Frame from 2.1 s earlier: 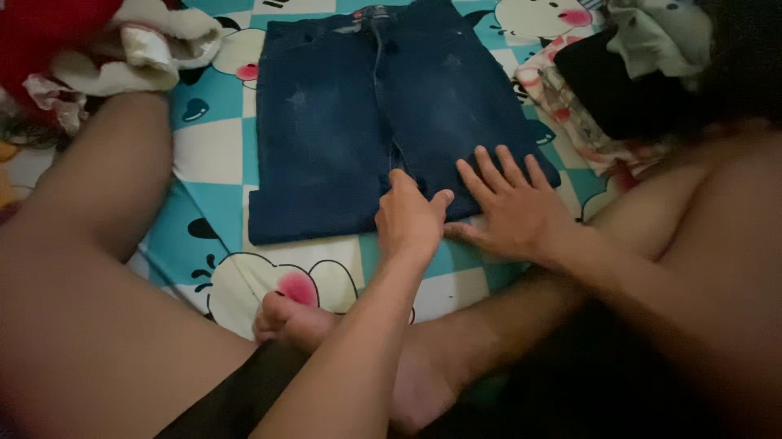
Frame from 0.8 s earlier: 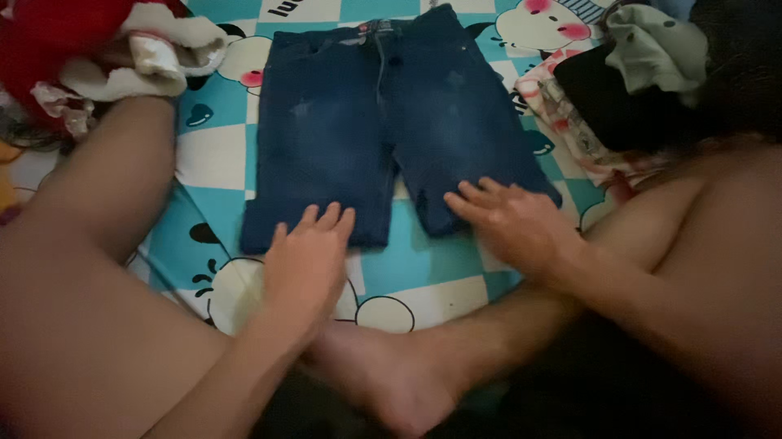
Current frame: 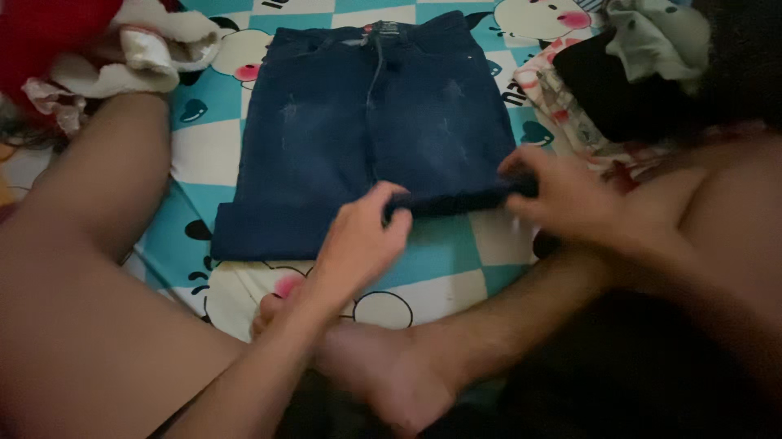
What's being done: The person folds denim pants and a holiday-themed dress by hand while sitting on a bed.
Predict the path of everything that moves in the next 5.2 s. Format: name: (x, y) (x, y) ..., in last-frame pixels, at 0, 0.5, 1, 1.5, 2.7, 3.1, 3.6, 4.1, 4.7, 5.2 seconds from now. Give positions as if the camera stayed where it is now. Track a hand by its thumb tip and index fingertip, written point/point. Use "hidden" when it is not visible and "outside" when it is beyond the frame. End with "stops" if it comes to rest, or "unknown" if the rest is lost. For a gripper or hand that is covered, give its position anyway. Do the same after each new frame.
left hand: (403, 214)/(409, 195) (399, 180)/(393, 198) (394, 179)/(376, 182) (427, 174)/(422, 152) (245, 220)/(258, 216) (257, 202)/(226, 197) (263, 206)/(225, 200) (268, 203)/(231, 208) (294, 250)/(304, 195) (303, 236)/(329, 202)
right hand: (508, 200)/(501, 170) (487, 150)/(518, 143) (404, 199)/(423, 157) (441, 199)/(485, 145) (343, 215)/(348, 208) (339, 196)/(350, 165) (283, 254)/(311, 190) (286, 250)/(321, 183) (455, 226)/(414, 173) (448, 206)/(419, 175)

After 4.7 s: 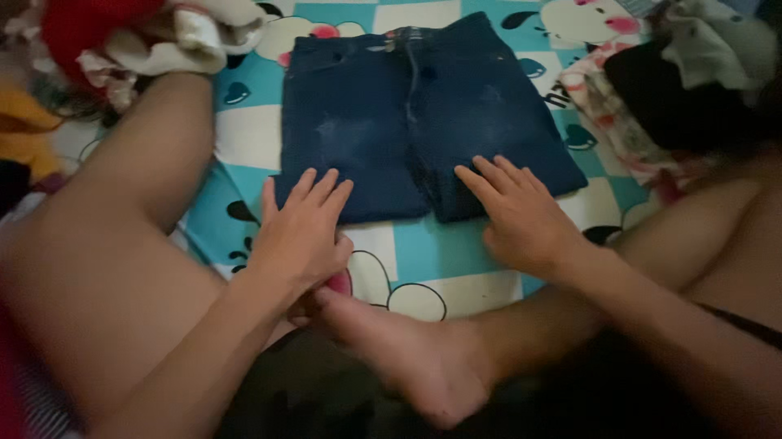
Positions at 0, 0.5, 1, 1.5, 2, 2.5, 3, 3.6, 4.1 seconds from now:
blue denim jeans: (418, 122) (419, 121) (420, 124) (419, 134) (412, 140) (403, 128) stops
left hand: (336, 238)/(349, 185) (344, 225)/(370, 193) (352, 229)/(370, 178) (322, 254)/(350, 204) (361, 251)/(388, 208) (361, 232)/(379, 203) stops
right hand: (496, 225)/(459, 170) (490, 205)/(462, 172) (482, 213)/(464, 158) (487, 226)/(478, 181) (485, 240)/(470, 197) (462, 151)/(460, 116) (407, 176)/(419, 140) (460, 155)/(496, 113) (421, 193)/(414, 160)

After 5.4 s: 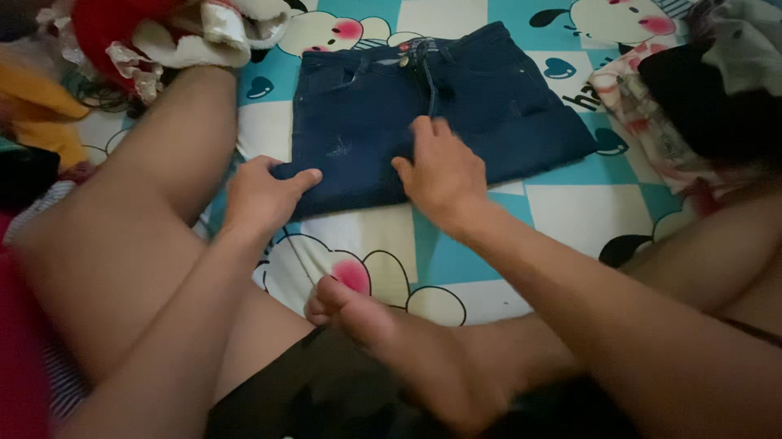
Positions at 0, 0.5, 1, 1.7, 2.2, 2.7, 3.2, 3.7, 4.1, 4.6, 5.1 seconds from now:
blue denim jeans: (428, 117) (428, 118) (427, 116) (389, 96) (400, 121) (401, 125) (406, 127) (407, 127) (408, 128) (437, 153) (445, 153)
left hand: (314, 170)/(283, 168) (317, 161)/(274, 167) (333, 163)/(291, 173) (421, 182)/(392, 144) (402, 215)/(392, 154) (382, 224)/(350, 187) (387, 227)/(354, 171) (390, 231)/(376, 165) (384, 233)/(374, 164) (373, 245)/(378, 177) (390, 172)/(356, 165)
right hand: (395, 160)/(414, 133) (348, 215)/(375, 156) (354, 218)/(378, 152) (402, 119)/(426, 141) (438, 141)/(460, 164) (461, 134)/(484, 156) (476, 148)/(494, 156) (493, 140)/(505, 160) (482, 146)/(513, 154) (514, 196)/(529, 220) (540, 143)/(544, 138)

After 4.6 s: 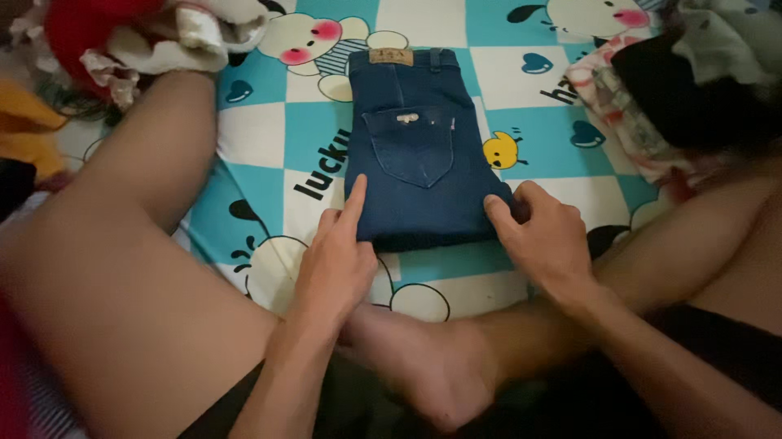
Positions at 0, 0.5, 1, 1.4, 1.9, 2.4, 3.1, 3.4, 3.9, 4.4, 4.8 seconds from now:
blue denim jeans: (418, 152) (424, 153) (428, 153) (425, 153) (420, 153) (418, 156) (423, 157) (420, 155) (435, 169) (437, 185) (439, 178)
left hand: (356, 245)/(359, 178) (368, 172)/(337, 167) (406, 196)/(362, 161) (392, 173)/(342, 161) (340, 145)/(349, 146) (345, 129)/(329, 135) (322, 253)/(377, 190) (340, 253)/(384, 178) (379, 246)/(388, 194) (366, 178)/(348, 188) (369, 178)/(368, 177)
right hand: (494, 193)/(511, 216) (516, 139)/(523, 135) (513, 148)/(485, 156) (470, 147)/(507, 145) (495, 148)/(486, 144) (560, 133)/(518, 135) (493, 268)/(468, 181) (504, 249)/(468, 177) (502, 221)/(510, 168) (478, 234)/(505, 160) (486, 193)/(476, 160)

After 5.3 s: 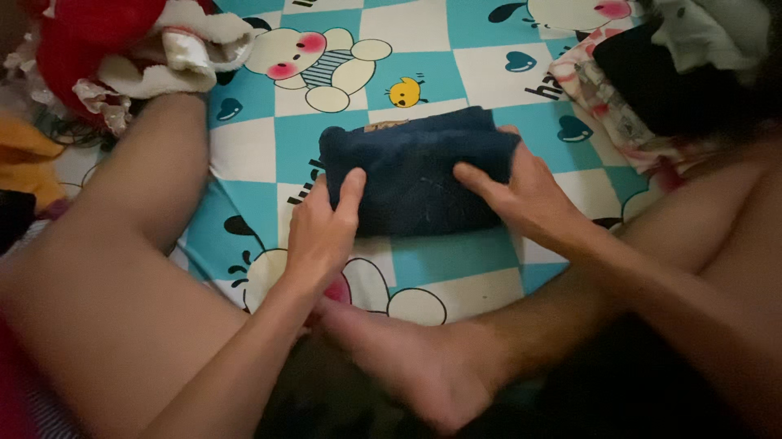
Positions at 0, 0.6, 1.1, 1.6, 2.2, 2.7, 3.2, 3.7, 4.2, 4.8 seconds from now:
blue denim jeans: (418, 173) (415, 165) (396, 191) (383, 173) (388, 161) (409, 147) (400, 142) (400, 131) (427, 59) outside
left hand: (359, 166)/(352, 189) (360, 134)/(335, 159) (364, 137)/(338, 160) (427, 224)/(357, 200) (416, 207)/(377, 176) (402, 183)/(376, 149) (452, 216)/(408, 173) (396, 211)/(396, 166) (397, 125)/(388, 111) (548, 30)/(517, 7)
right hand: (458, 170)/(474, 145) (447, 122)/(508, 110) (392, 155)/(438, 156) (415, 164)/(457, 173) (419, 151)/(456, 166) (414, 144)/(446, 171) (411, 134)/(447, 167) (406, 139)/(432, 168) (411, 82)/(417, 104) (553, 19)/(550, 42)

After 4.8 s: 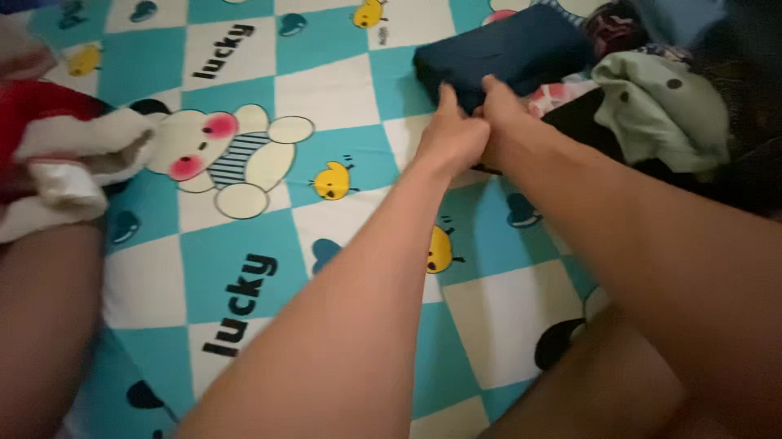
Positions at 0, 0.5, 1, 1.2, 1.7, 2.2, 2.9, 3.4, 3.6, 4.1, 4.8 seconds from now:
blue denim jeans: (503, 56) (529, 61) stops
red and green holiday dress with white trim: (55, 152) (55, 152) outside (5, 160) outside (169, 249) (379, 279) (402, 330) (377, 316) (394, 351) (371, 306)
left hand: (478, 120)/(442, 81) (417, 157)/(404, 145) (123, 249)/(99, 214) (125, 227)/(114, 207) (100, 232)/(66, 199) outside/(355, 407) (255, 360)/(186, 317) outside (278, 432)/(245, 380) (214, 381)/(243, 360) (137, 342)/(154, 318)
right hand: (486, 79)/(485, 108) (423, 119)/(420, 140) (214, 226)/(238, 235) (223, 235)/(250, 238) (233, 251)/(259, 252) (241, 259)/(251, 292) (473, 327)/(485, 308) (439, 341)/(442, 284) (319, 317)/(324, 284) (433, 332)/(440, 290) (470, 259)/(462, 268)

